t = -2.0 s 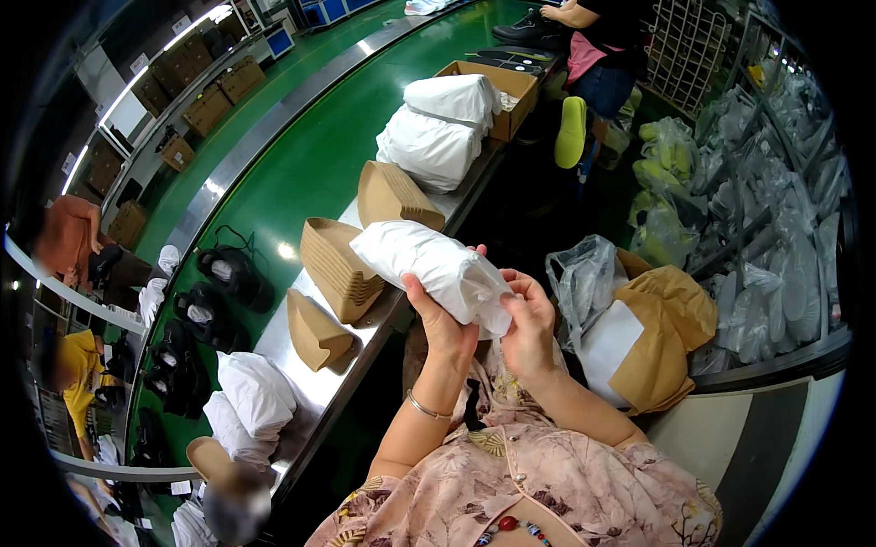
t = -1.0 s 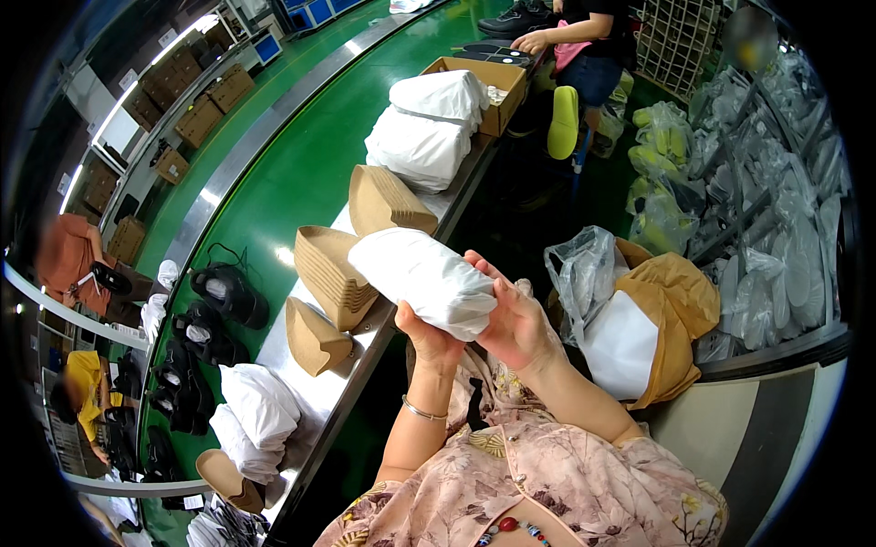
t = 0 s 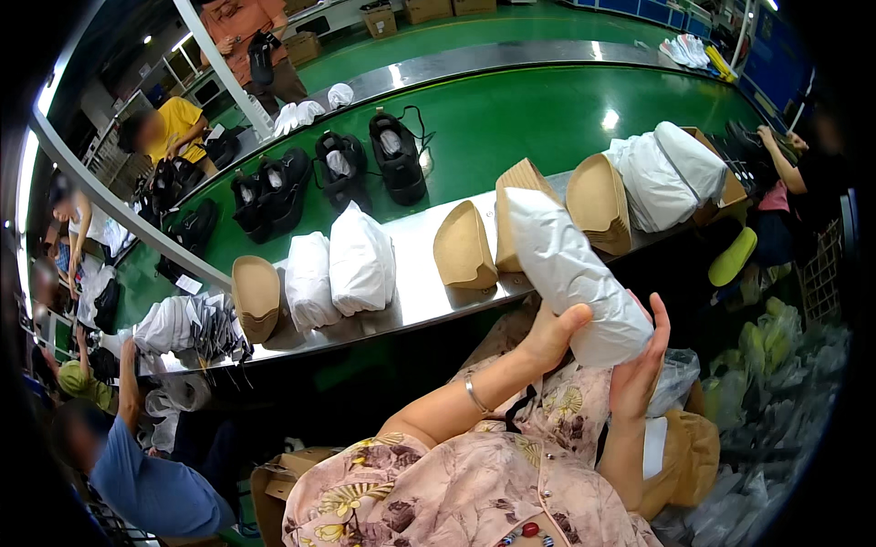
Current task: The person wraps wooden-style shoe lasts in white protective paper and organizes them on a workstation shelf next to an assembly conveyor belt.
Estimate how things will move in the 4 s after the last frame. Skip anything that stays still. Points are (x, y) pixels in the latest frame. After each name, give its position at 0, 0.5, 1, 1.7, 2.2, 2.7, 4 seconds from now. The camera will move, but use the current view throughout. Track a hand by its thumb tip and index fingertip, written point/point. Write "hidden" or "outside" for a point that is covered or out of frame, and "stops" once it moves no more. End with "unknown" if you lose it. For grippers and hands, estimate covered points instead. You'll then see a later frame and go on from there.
white paper-wrapped shoe form: (575, 278) (494, 293) (386, 267) (367, 260) (366, 261) (359, 263) (359, 263)
brown cardboard shoe form: (464, 248) (464, 248) (464, 248) (464, 248) (464, 248) (464, 248) (561, 324)
left hand: (584, 307)/(594, 280) (474, 297)/(428, 254) (355, 200)/(367, 209) (374, 216)/(368, 226) (364, 213)/(352, 199) (412, 326)/(404, 291) (555, 326)/(566, 301)
right hand: (654, 340)/(648, 297) (528, 344)/(564, 309) (382, 329)/(429, 269) (349, 312)/(379, 269) (367, 315)/(386, 270) (494, 280)/(473, 255) (557, 385)/(593, 338)

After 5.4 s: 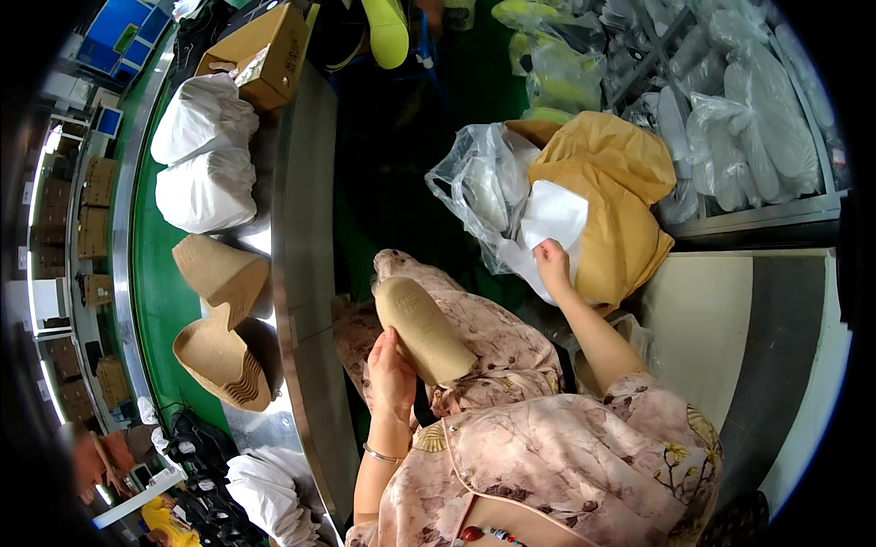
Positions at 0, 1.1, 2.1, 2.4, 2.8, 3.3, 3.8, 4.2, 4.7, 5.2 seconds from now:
brown cardboard shoe form: (423, 332) (386, 306) (365, 325) (362, 313) hidden hidden hidden hidden hidden hidden
white wrapping paper sheet: (550, 232) (385, 415) (369, 415) (347, 508) (358, 410) (374, 391) (365, 398) (345, 420) (317, 380) (292, 396)
left hand: (390, 330)/(404, 323) (407, 335)/(394, 313) (377, 360)/(374, 345) (337, 350)/(342, 332) unknown
right hand: (536, 248)/(536, 247) (434, 397)/(424, 392) (400, 337)/(388, 331) (394, 453)/(380, 458) (346, 314)/(348, 305) (346, 280)/(319, 238) (391, 358)/(351, 290) (384, 384)/(338, 301) (350, 351)/(293, 332) (367, 311)/(357, 310)

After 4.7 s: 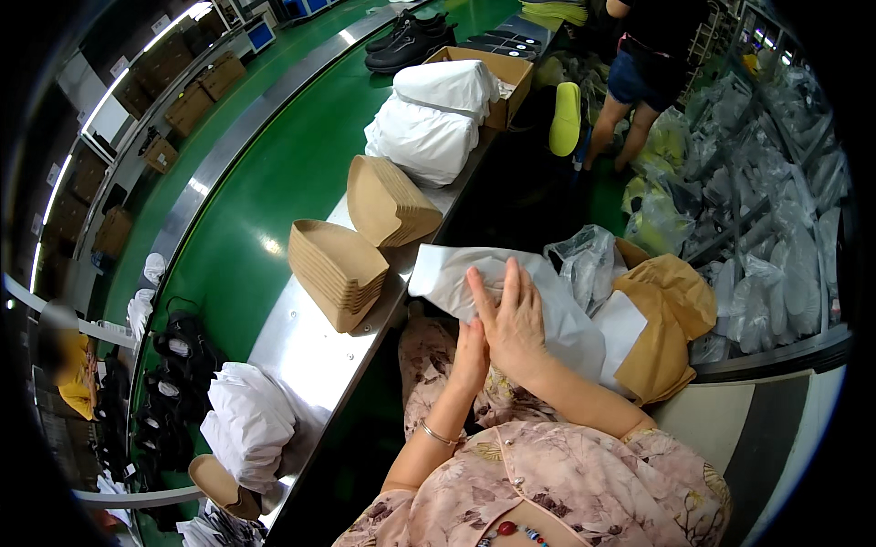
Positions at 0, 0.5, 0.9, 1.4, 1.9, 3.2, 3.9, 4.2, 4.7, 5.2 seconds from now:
white wrapping paper sheet: (504, 301) (474, 299) (460, 300) (453, 306) (415, 300) (343, 372) (298, 374) (304, 432) (257, 405) (269, 395)
left hand: (468, 318)/(488, 302) (448, 325)/(473, 295) (417, 344)/(469, 294) (408, 349)/(458, 291) (382, 371)/(430, 303) (332, 408)/(335, 360) (296, 450)/(296, 407) (229, 482)/(205, 467) (199, 376)/(214, 377) (231, 372)/(239, 370)
right hand: (478, 319)/(471, 270) (519, 293)/(502, 292) (513, 298)/(491, 303) (496, 291)/(472, 280) (477, 377)/(474, 308) (360, 349)/(339, 361) (331, 463)/(297, 399) (337, 458)/(290, 447) (273, 468)/(262, 420) (283, 453)/(271, 414)

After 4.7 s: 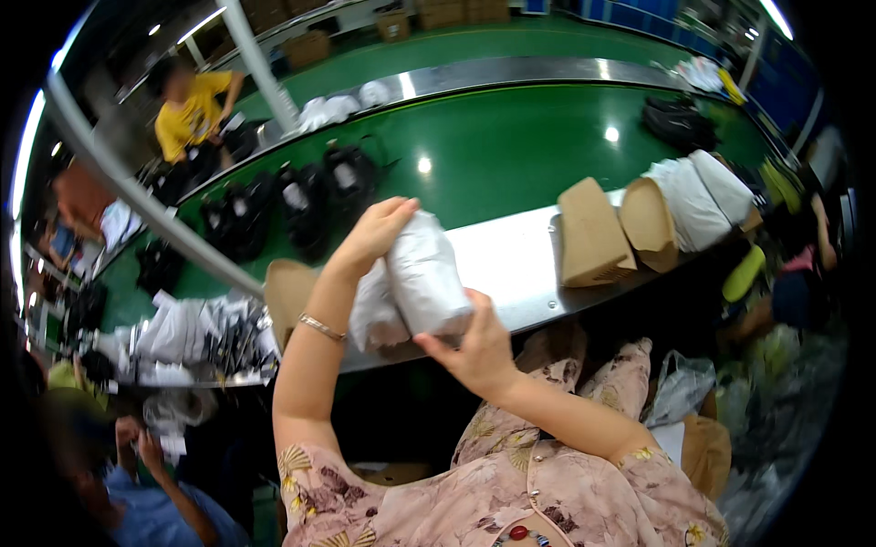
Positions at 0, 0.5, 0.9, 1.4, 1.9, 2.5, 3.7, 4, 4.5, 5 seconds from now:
white wrapping paper sheet: (427, 273) (426, 274) (410, 279) (439, 261) stops
white paper-wrapped shoe form: (721, 185) (721, 185) (721, 185) (721, 185) (721, 185) (721, 185) (708, 136) (704, 131) (679, 120) (692, 109)
left hand: (412, 203)/(419, 217) (420, 228)/(419, 233) (404, 222)/(403, 213) (464, 306)/(433, 259) (496, 323)/(487, 305) (529, 321)/(513, 289) (707, 111)/(699, 127) (701, 110)/(692, 126) (701, 135)/(694, 134) (688, 105)/(682, 103)
right hand: (421, 340)/(469, 291) (416, 332)/(451, 292) (672, 206)/(691, 167) (701, 181)/(708, 156) (694, 166)/(702, 147) (767, 186)/(781, 182) (731, 156)/(738, 160) (725, 139)/(727, 145) (701, 128)/(694, 138) (709, 122)/(696, 123)

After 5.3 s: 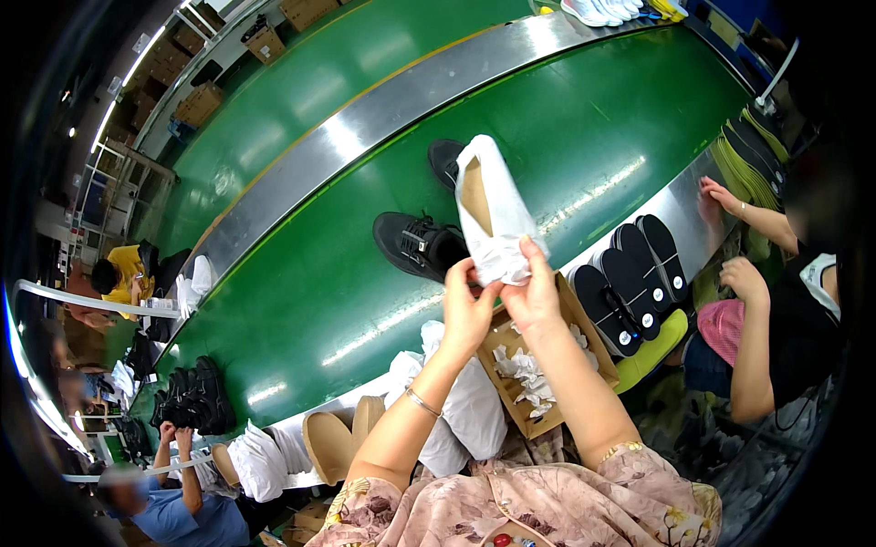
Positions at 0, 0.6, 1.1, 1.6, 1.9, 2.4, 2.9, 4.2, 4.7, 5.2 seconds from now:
white paper-wrapped shoe form: (495, 212) (498, 204) (472, 193) (468, 198) (464, 201) hidden hidden hidden hidden hidden
white paper-wrapped shoe form: (433, 427) (433, 427) (433, 427) (433, 427) (433, 427) (433, 427) (439, 405) (446, 352) (445, 282) hidden
black sneaker: (446, 161) (469, 188) (463, 183) (473, 188) (452, 196) stops
black sneaker: (422, 246) (422, 246) (422, 246) (422, 246) (422, 246) (422, 246) (422, 246) (422, 246) (388, 265) (383, 263)
left hand: (499, 284)/(479, 261) (469, 181)/(456, 165) (460, 183)/(460, 173) (462, 183)/(458, 171) (402, 202)/(378, 175) (358, 400)/(352, 384) (395, 422)/(392, 407) (422, 346)/(426, 334) (406, 263)/(404, 247) (400, 261)/(399, 254)
right hand: (529, 238)/(515, 232) (518, 224)/(528, 199) (480, 208)/(486, 191) (477, 197)/(480, 181) (550, 222)/(547, 207) (454, 473)/(467, 449) (450, 459)/(478, 446) (456, 394)/(492, 361) (458, 299)/(446, 278) (426, 297)/(421, 274)

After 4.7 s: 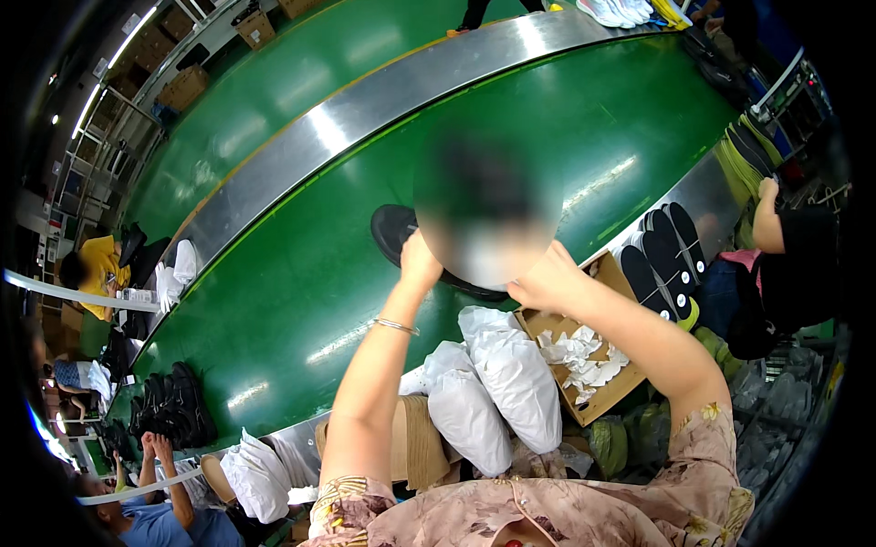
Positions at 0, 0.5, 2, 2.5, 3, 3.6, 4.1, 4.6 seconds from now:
left hand: (442, 240)/(438, 222) (435, 237)/(431, 231) (371, 481)/(377, 469) (358, 507)/(359, 496) (344, 482)/(330, 473) (335, 476)/(315, 459) (338, 456)/(326, 438) (402, 410)/(414, 403)
right hand: (510, 277)/(501, 253) (460, 278)/(456, 253) (576, 463)/(574, 455) (582, 460)/(582, 451) (422, 482)/(434, 470) (366, 456)/(366, 442) (405, 463)/(411, 450) (407, 435)/(409, 422)

